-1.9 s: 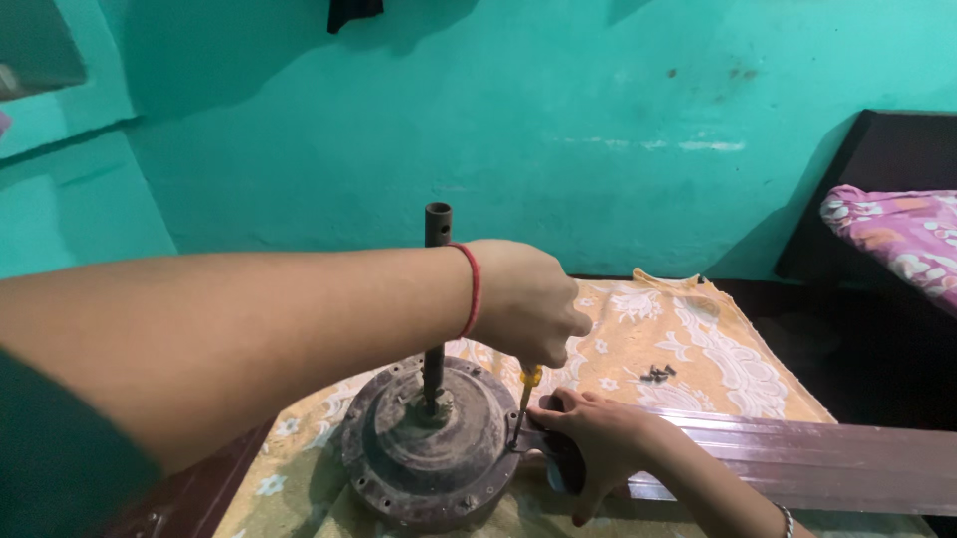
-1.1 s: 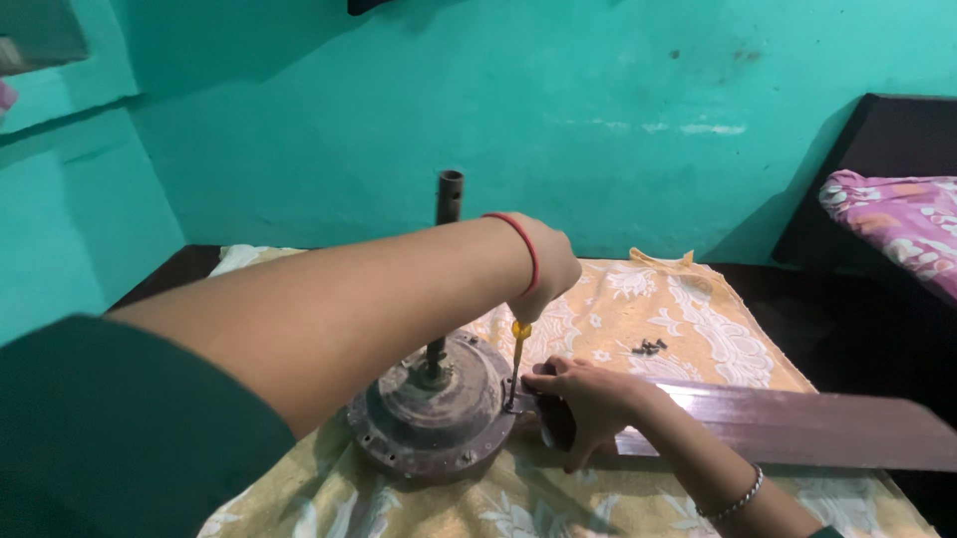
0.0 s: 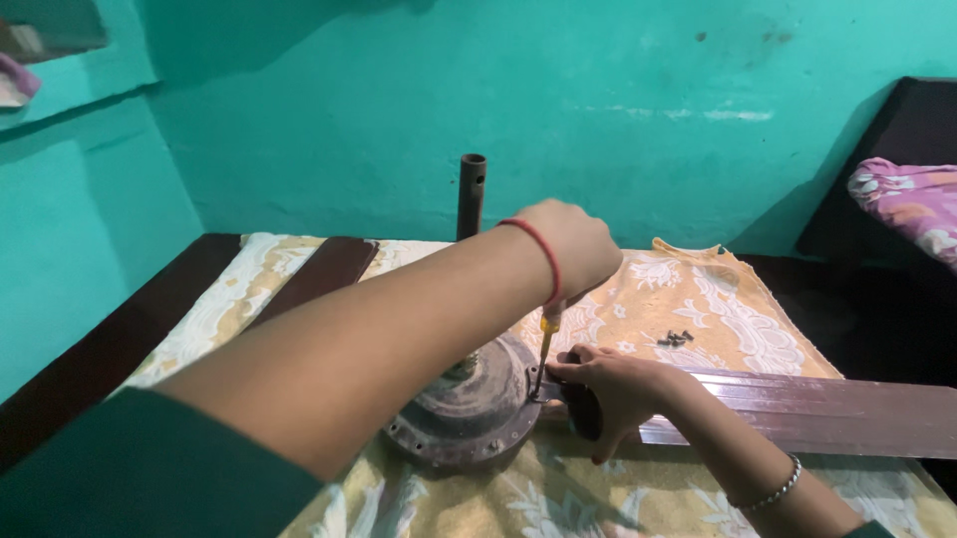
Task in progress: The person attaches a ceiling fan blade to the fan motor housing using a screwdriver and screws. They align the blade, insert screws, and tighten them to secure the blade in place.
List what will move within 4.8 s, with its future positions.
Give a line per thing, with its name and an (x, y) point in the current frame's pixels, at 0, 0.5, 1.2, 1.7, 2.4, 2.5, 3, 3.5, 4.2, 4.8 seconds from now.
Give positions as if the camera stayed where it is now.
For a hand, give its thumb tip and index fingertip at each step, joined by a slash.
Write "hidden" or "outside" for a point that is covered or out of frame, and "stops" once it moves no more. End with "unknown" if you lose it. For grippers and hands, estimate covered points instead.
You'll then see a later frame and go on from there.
yellow-handled screwdriver: (550, 323) (562, 322) (572, 314) (562, 299) (562, 300) (559, 298) (549, 313) stops
brown fan blade: (770, 412) (774, 426) (762, 420) (760, 426) (753, 427) (752, 426) (748, 427) (748, 427) (747, 433) (761, 425)
left hand: (541, 313)/(552, 300) (568, 299)/(589, 290) (603, 290)/(617, 236) (595, 283)/(596, 224) (597, 276)/(592, 228) (595, 271)/(590, 223) (581, 264)/(571, 231) (571, 264)/(576, 232) (573, 267)/(574, 231) (578, 269)/(580, 229)
right hand: (606, 465)/(546, 368) (607, 464)/(548, 364) (605, 465)/(552, 367) (605, 466)/(549, 365) (607, 458)/(548, 367) (605, 459)/(547, 367) (607, 459)/(548, 366) (610, 458)/(549, 366) (575, 407)/(576, 344) (751, 387)/(873, 409)

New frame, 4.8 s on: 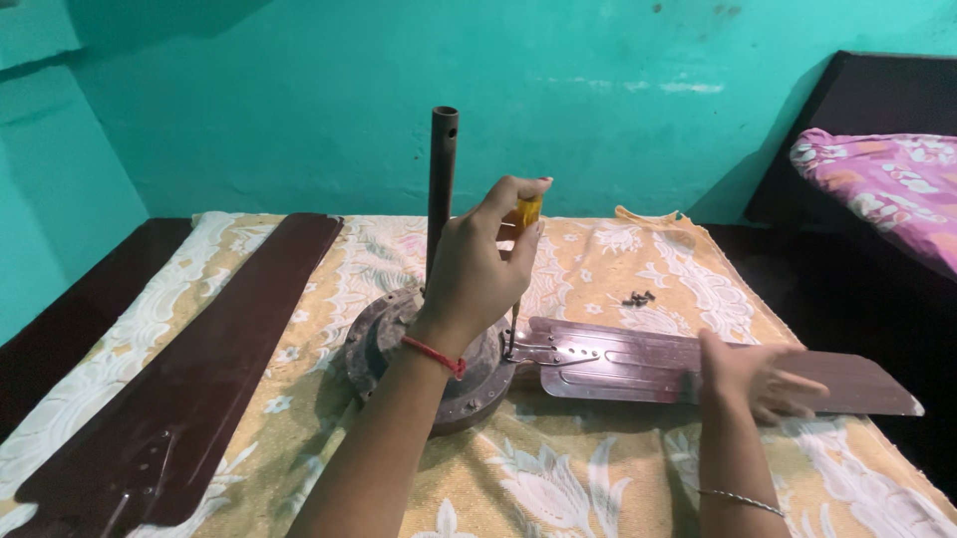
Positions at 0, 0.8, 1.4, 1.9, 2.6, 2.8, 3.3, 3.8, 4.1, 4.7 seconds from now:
brown fan blade: (715, 371) (725, 337) (734, 328) (719, 330) (731, 331) stops
left hand: (544, 223)/(545, 181) (541, 217)/(542, 177) (530, 216)/(537, 163) (537, 228)/(526, 164) (549, 234)/(554, 180) (550, 228)/(555, 175) (548, 228)/(541, 173) (543, 228)/(538, 173) (541, 225)/(541, 174) (535, 224)/(525, 186)
right hand: (705, 339)/(809, 351) (716, 340)/(710, 337) (655, 357)/(644, 358) (651, 363)/(639, 363) stops

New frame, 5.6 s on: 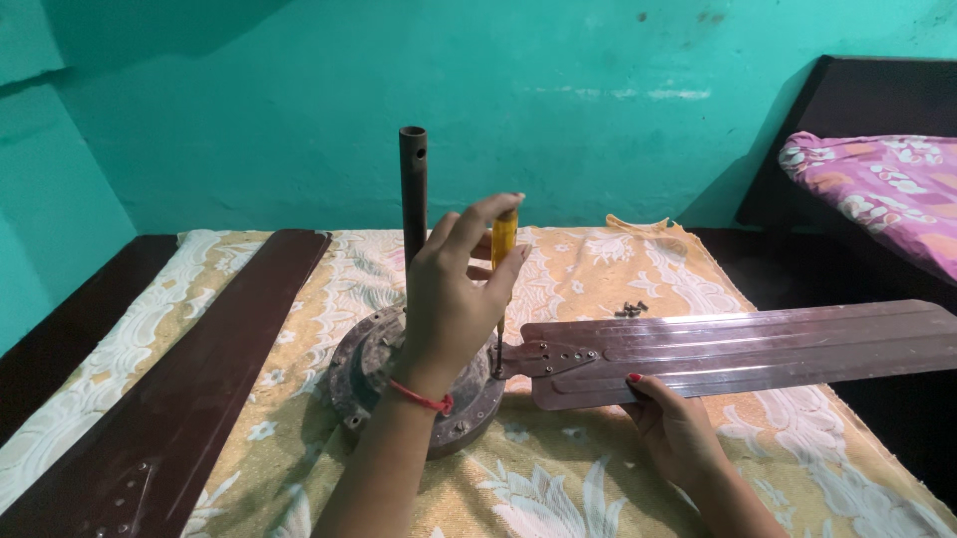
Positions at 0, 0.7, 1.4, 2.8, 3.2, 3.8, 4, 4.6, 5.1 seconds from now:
left hand: (521, 251)/(514, 197) (522, 246)/(517, 195) (518, 247)/(511, 179) (523, 251)/(508, 186) (525, 254)/(510, 188) (513, 247)/(509, 177) (521, 254)/(508, 184) (516, 246)/(508, 180) (525, 254)/(516, 190)

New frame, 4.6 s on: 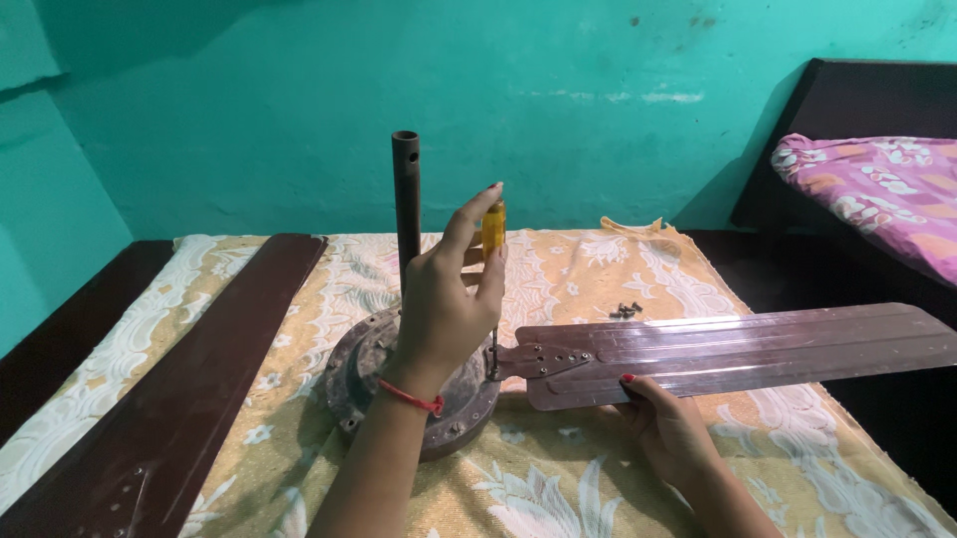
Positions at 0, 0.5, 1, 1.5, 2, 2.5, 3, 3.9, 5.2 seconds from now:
brown fan blade: (721, 354) (719, 354) (721, 354) (719, 354) (720, 352) (721, 353) (721, 353) (722, 354) (692, 372)
single small dark screw: (493, 377) (492, 377) (493, 378) (491, 377) (491, 376) (493, 376) (492, 376) (492, 377) (525, 434)
left hand: (508, 248)/(499, 182) (516, 255)/(507, 192) (516, 258)/(497, 196) (514, 253)/(506, 181) (515, 252)/(504, 190) (518, 257)/(492, 183) (514, 254)/(499, 189) (526, 258)/(510, 188) (504, 289)/(516, 274)

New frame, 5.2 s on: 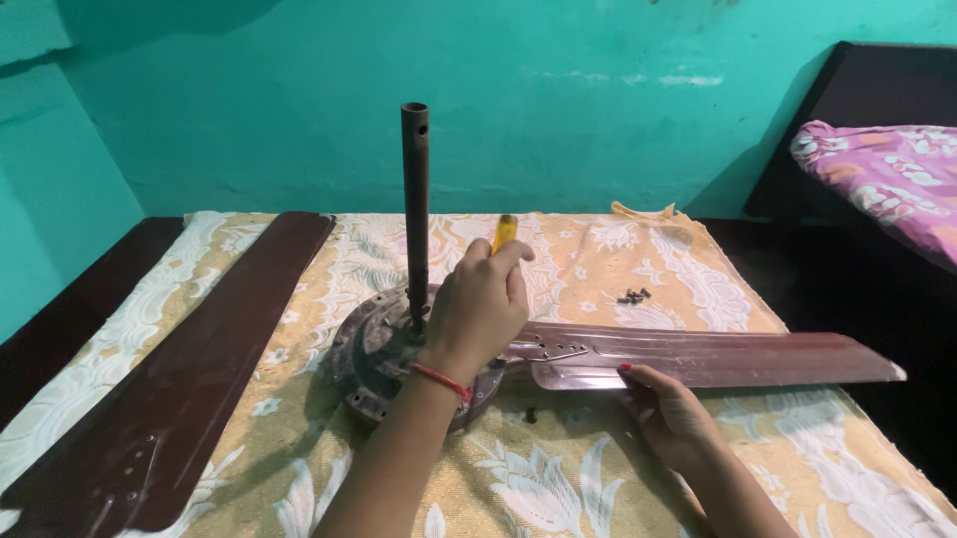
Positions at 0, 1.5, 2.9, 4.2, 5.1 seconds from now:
yellow-handled screwdriver: (502, 242) (545, 308) (563, 437) stops
brown fan blade: (700, 359) (673, 353) (691, 359) (394, 141) (247, 339)
left hand: (514, 270)/(526, 255) (533, 328)/(551, 272) (583, 419)/(560, 307) (327, 336)/(117, 254) (196, 505)/(64, 484)
right hand: (632, 368)/(626, 370) (549, 420)/(540, 408) (658, 431)/(633, 338) (460, 118)/(397, 95) (243, 451)/(222, 435)

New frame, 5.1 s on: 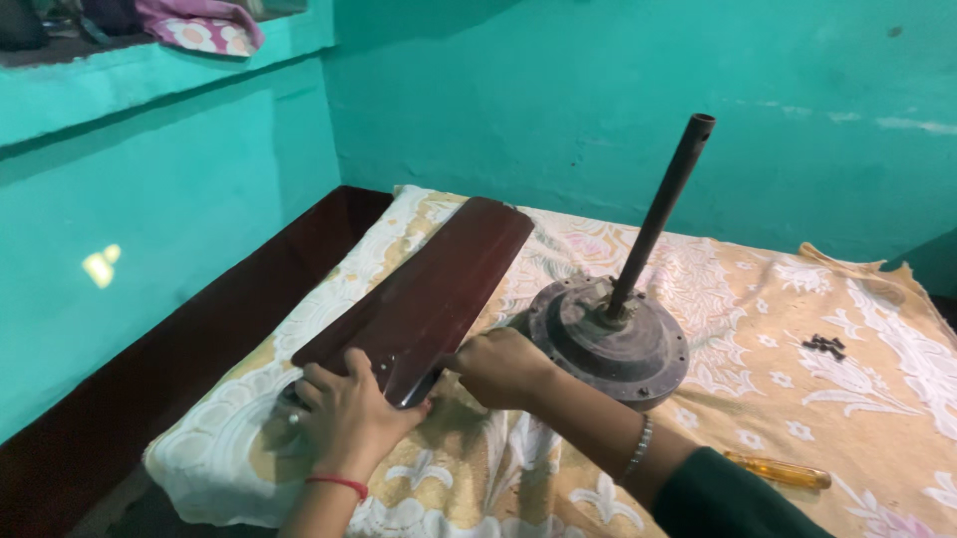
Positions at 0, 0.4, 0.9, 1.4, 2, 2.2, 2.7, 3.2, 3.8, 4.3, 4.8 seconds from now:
bunch of small dark screws: (824, 347) (824, 347) (824, 347) (824, 347) (838, 335) (826, 343) (810, 334) (823, 339) (807, 331) (777, 332) (781, 341)
left hand: (433, 405)/(353, 361) (579, 384)/(514, 253) (754, 392)/(757, 297) (766, 403)/(755, 361) (782, 422)/(765, 377) stops
right hand: (467, 375)/(450, 359) (632, 364)/(608, 330) (829, 378)/(865, 340) (842, 365)/(833, 350) (850, 364)/(814, 331) (837, 362)/(806, 341) (793, 361)/(775, 350) (800, 371)/(803, 358) (793, 330)/(788, 337) (772, 344)/(770, 335) (772, 359)/(772, 350)

